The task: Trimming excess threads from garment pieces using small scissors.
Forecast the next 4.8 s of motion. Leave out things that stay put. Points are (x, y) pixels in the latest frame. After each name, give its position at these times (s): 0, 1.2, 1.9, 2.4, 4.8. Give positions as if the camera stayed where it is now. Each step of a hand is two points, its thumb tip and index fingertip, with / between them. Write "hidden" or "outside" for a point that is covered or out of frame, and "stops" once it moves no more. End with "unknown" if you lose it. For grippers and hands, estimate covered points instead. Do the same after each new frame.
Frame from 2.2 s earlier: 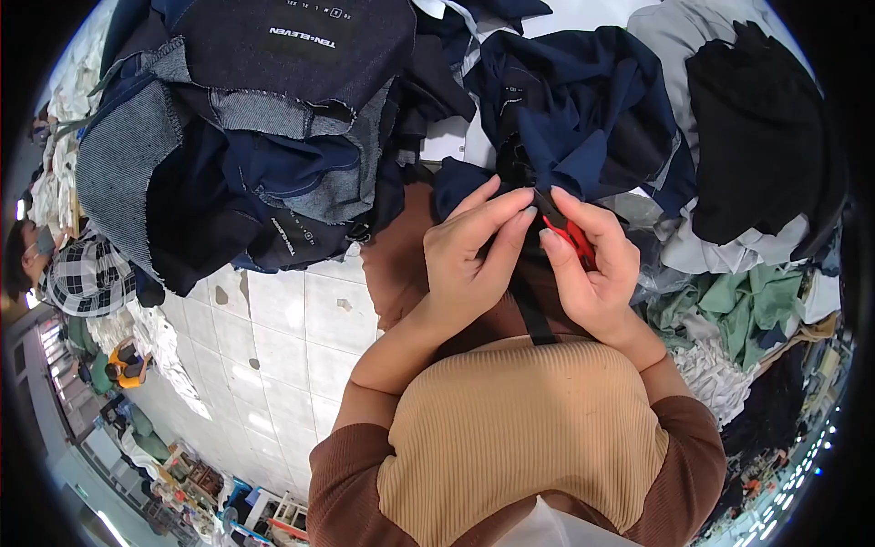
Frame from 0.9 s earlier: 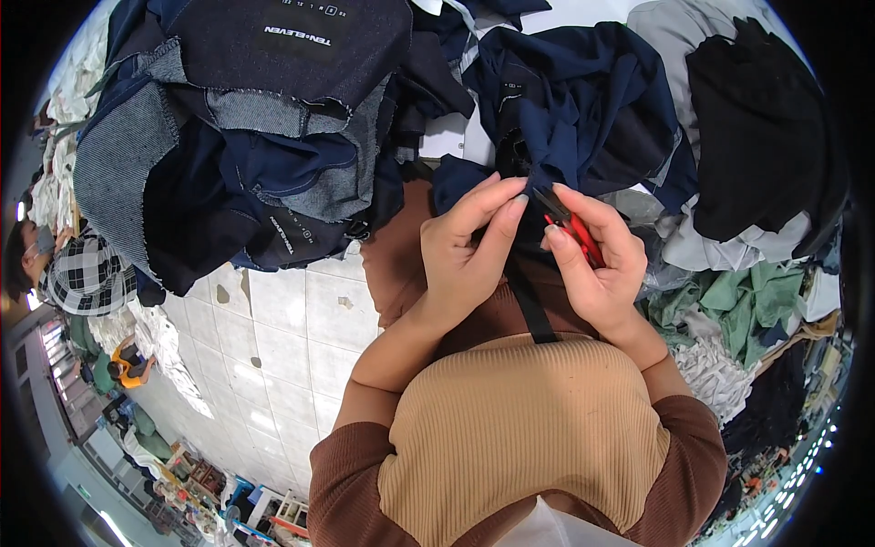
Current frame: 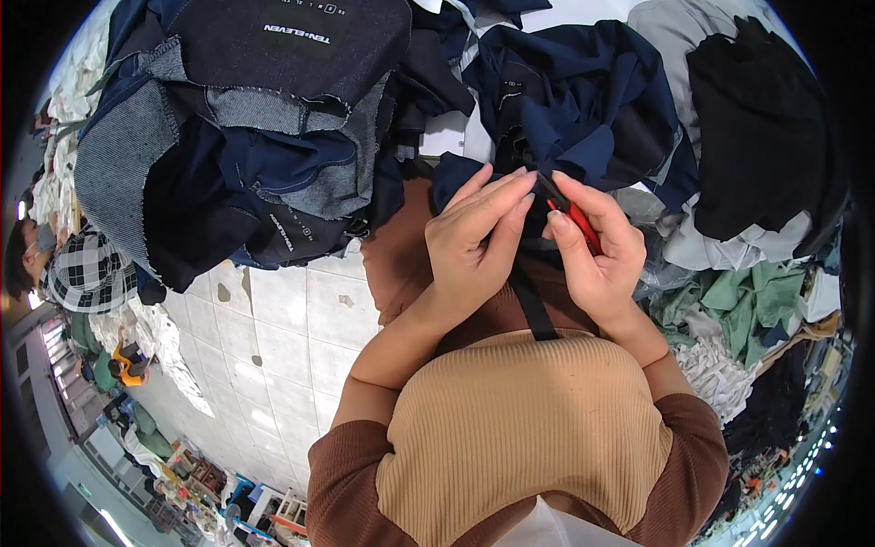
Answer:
red-handled thread snips: (570, 213) (561, 206) (565, 228) (582, 187) hidden
navy blue garment piece: (570, 115) (567, 116) (569, 119) (564, 132) (568, 133)
left hand: (523, 203)/(529, 174) (521, 202)/(521, 173) (509, 193)/(509, 172) (512, 203)/(520, 181) (521, 207)/(534, 196)
right hand: (556, 218)/(559, 176) (551, 222)/(555, 174) (549, 230)/(551, 183) (583, 201)/(574, 163) unknown

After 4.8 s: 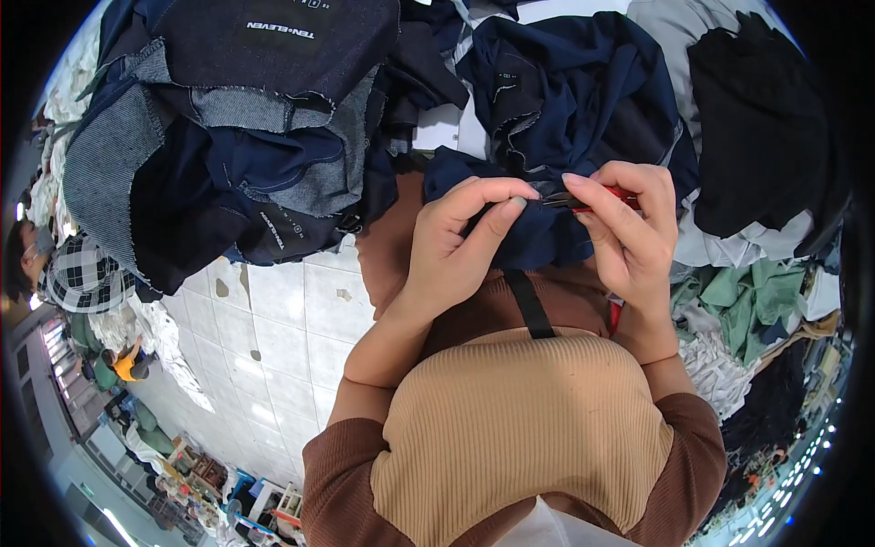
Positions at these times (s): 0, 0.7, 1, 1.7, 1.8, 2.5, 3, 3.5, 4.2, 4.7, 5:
red-handled thread snips: hidden (586, 196) (587, 198) (601, 200) (603, 198) (595, 197) (615, 191) (558, 204) (565, 221) stops
left hand: (515, 204)/(529, 193) (520, 205)/(531, 192) (519, 205)/(529, 193) (520, 208)/(530, 191) (519, 207)/(528, 191) (522, 207)/(530, 190) (512, 195)/(520, 177) (503, 187)/(512, 170) stops

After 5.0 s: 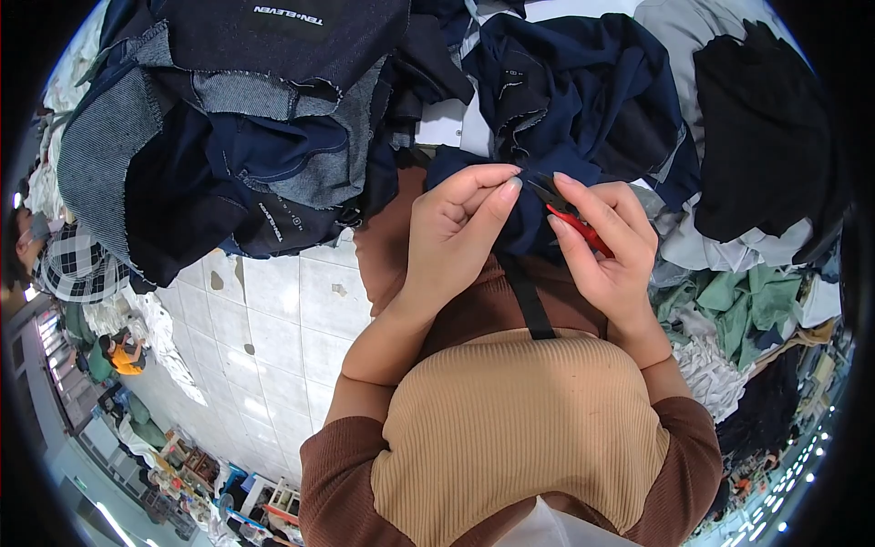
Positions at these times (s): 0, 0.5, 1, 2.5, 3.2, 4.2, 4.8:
red-handled thread snips: (573, 220) (574, 219) (575, 217) (587, 217) (579, 219) (581, 214) (588, 211)
right hand: (563, 221)/(562, 178) (567, 218)/(565, 177) (570, 214)/(565, 176) (572, 215)/(579, 175) (563, 219)/(570, 175) (561, 208)/(572, 167) (569, 209)/(581, 168)

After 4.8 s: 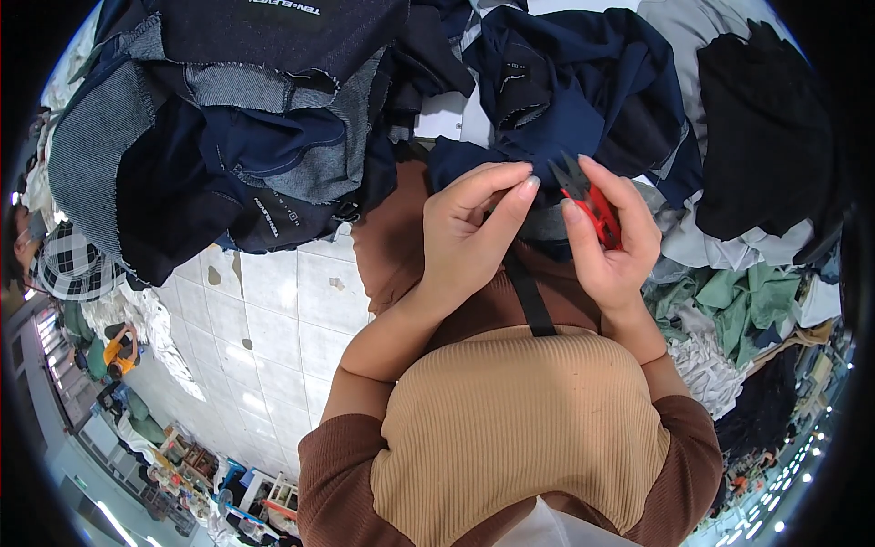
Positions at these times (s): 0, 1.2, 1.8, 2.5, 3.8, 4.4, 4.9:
red-handled thread snips: (591, 208) (590, 217) (587, 211) (594, 225) (597, 229) (584, 220) (602, 226)
left hand: (526, 189)/(530, 166) (524, 189)/(525, 167) (527, 189)/(527, 166) (510, 192)/(524, 184) (525, 199)/(533, 189) (532, 200)/(536, 190) (525, 208)/(529, 197)
right hand: (571, 205)/(584, 163) (573, 213)/(583, 169) (565, 201)/(578, 160) (571, 233)/(579, 189) (570, 224)/(579, 185) (567, 217)/(581, 186) (581, 221)/(597, 190)

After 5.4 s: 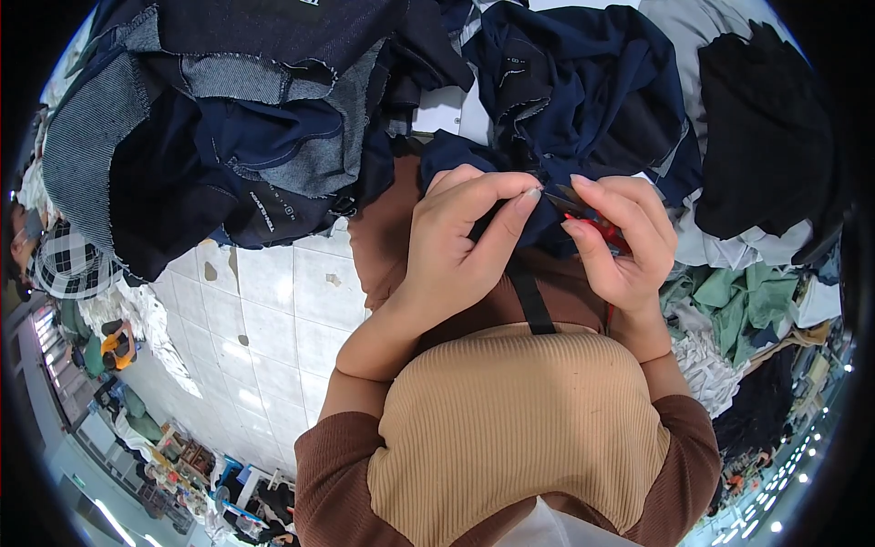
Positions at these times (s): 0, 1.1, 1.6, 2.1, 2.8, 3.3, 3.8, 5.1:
red-handled thread snips: (592, 223) (616, 198) (626, 213) (609, 220) (584, 234) (604, 221) (613, 212) (582, 218)
left hand: (526, 199)/(530, 187) (536, 204)/(543, 196) (534, 200)/(541, 189) (532, 201)/(535, 191) (532, 198)/(532, 195) (529, 199)/(529, 191) (523, 194)/(530, 184) (518, 191)/(522, 172)
right hand: (574, 214)/(587, 178) (572, 180)/(572, 178) (579, 189)/(579, 181) (570, 193)/(570, 183) (563, 197)/(561, 183) (570, 189)/(568, 177) (570, 189)/(572, 174) (566, 212)/(562, 165)

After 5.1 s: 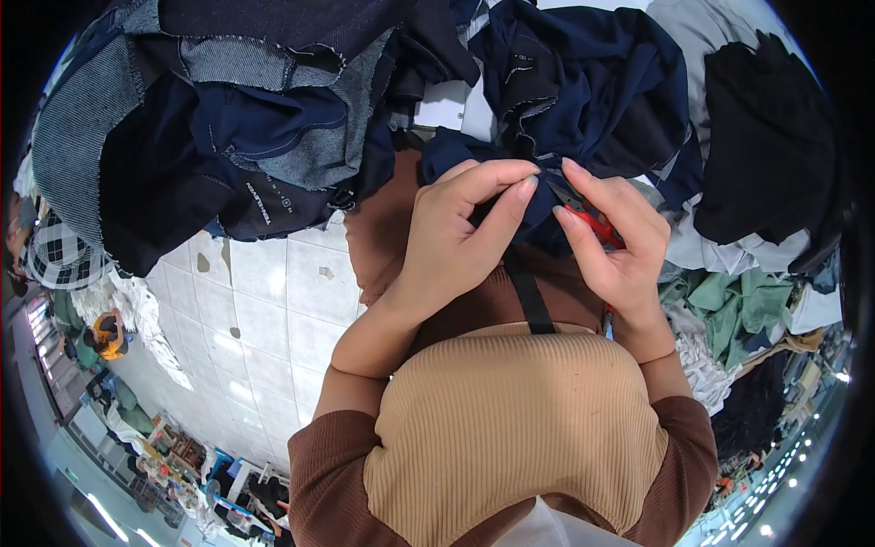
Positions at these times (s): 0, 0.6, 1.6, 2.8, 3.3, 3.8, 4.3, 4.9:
red-handled thread snips: (588, 219) (590, 217) (606, 216) (588, 207) (599, 199) (597, 202) (614, 211) (614, 261)
left hand: (524, 189)/(528, 170) (528, 191)/(533, 175) (538, 199)/(541, 184) (530, 208)/(538, 194) (526, 207)/(528, 168) (528, 200)/(529, 158) (525, 190)/(541, 265) (540, 210)/(552, 207)
right hand: (571, 212)/(571, 166) (568, 214)/(570, 164) (571, 197)/(574, 176) (552, 218)/(539, 179) (564, 205)/(555, 194) (560, 210)/(558, 197) (578, 207)/(574, 186) (580, 221)/(589, 204)

